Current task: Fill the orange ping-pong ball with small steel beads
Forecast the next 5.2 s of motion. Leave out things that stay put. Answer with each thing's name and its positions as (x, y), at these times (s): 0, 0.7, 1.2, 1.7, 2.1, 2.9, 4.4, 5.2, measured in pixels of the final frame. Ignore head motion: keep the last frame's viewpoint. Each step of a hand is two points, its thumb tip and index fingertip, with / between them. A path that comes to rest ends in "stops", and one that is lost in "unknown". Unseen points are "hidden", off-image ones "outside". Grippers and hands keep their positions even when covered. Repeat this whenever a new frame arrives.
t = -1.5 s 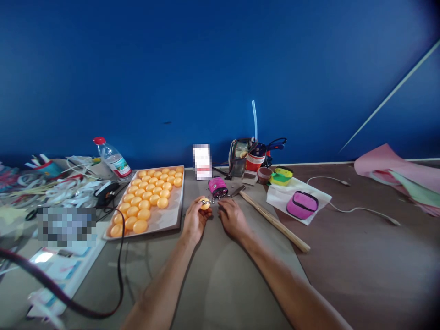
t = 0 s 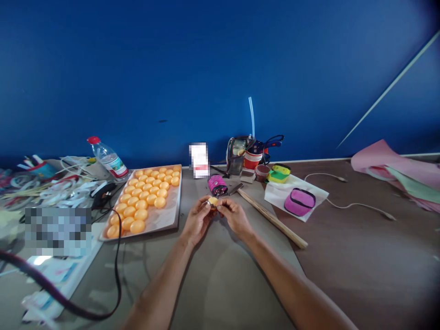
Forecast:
orange ping-pong ball: (213, 203) (213, 202) (213, 203) (213, 203) (213, 203) (209, 202) (204, 202) (203, 205)
wooden-handled hammer: (268, 215) (268, 215) (268, 215) (268, 215) (268, 215) (268, 215) (239, 212) (241, 217)
left hand: (210, 205)/(210, 198) (211, 205)/(210, 199) (212, 206)/(210, 199) (211, 207)/(209, 199) (211, 207)/(209, 199) (209, 203)/(209, 200) (196, 196)/(205, 202) (197, 196)/(206, 201)
right hand: (218, 207)/(218, 207) (218, 207)/(218, 208) (218, 208)/(219, 209) (217, 206)/(219, 207) (217, 207)/(219, 207) (238, 197)/(236, 194) (229, 204)/(225, 206) (229, 205)/(228, 210)

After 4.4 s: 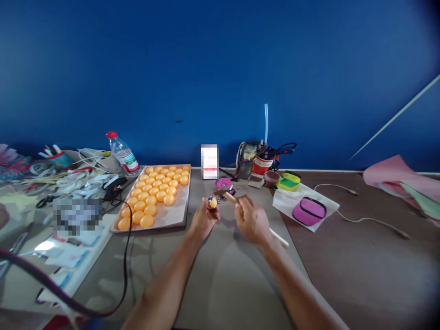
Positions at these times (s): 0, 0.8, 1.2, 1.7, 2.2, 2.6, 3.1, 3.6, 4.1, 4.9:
wooden-handled hammer: (249, 214) (250, 220) (272, 210) (270, 214) (274, 226) stops
left hand: (205, 196)/(213, 202) (207, 196)/(215, 201) (207, 197)/(212, 198) (208, 197)/(213, 199) (209, 198)/(214, 200) (208, 198)/(213, 200) (208, 198)/(213, 200) (208, 198)/(213, 200) (211, 200)/(213, 200) (216, 203)/(214, 201)
right hand: (238, 206)/(234, 208) (238, 207)/(236, 213) (263, 198)/(260, 202) (253, 201)/(252, 193) (232, 208)/(229, 200) (237, 207)/(232, 208) (236, 202)/(230, 203) (234, 202)/(229, 203) (231, 202)/(227, 203) (229, 205)/(224, 204)

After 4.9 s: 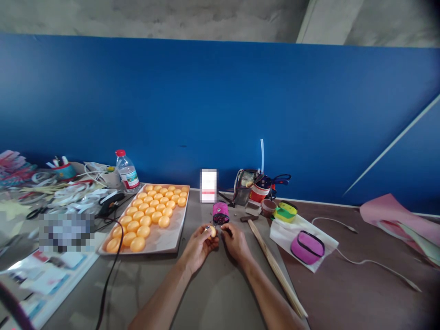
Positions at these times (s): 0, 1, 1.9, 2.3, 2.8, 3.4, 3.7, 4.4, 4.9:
right hand: (226, 233)/(221, 231) (216, 230)/(217, 231) (217, 230)/(218, 231) (217, 231)/(217, 231) (217, 231)/(217, 232) (217, 232)/(218, 233) (216, 232)/(219, 231) (226, 234)/(222, 224) (229, 229)/(226, 228)

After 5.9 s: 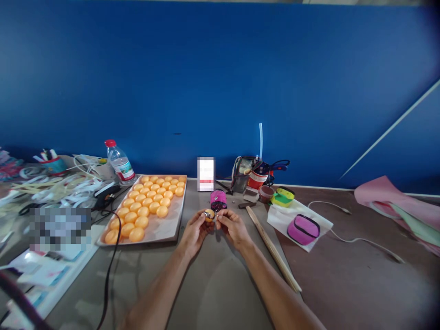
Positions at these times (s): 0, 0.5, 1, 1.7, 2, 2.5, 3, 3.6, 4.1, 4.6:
wooden-handled hammer: (269, 245) (269, 245) (269, 245) (269, 245) (269, 245) (270, 244) (263, 237) (242, 229) stops
right hand: (218, 216)/(220, 216) (216, 219)/(217, 218) (216, 219)/(217, 219) (215, 219)/(220, 220) (226, 212)/(228, 214) (248, 216)/(250, 208) (241, 212)/(237, 207) (225, 217)/(218, 213) (227, 215)/(222, 206) (223, 217)/(217, 216)

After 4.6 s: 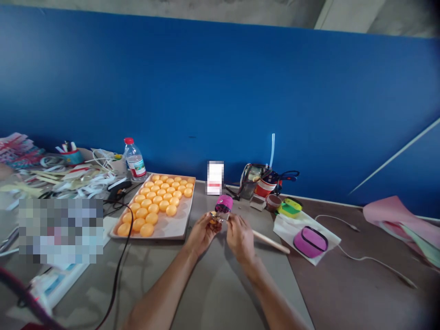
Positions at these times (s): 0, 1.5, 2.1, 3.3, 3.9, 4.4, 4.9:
wooden-handled hammer: (250, 231) (256, 232) (278, 248) (283, 248) stops
right hand: (232, 221)/(226, 219) (237, 217)/(232, 214) (254, 221)/(251, 219) (231, 222)/(227, 221) (229, 216)/(230, 219) (224, 221)/(225, 220) (224, 221)/(224, 220)

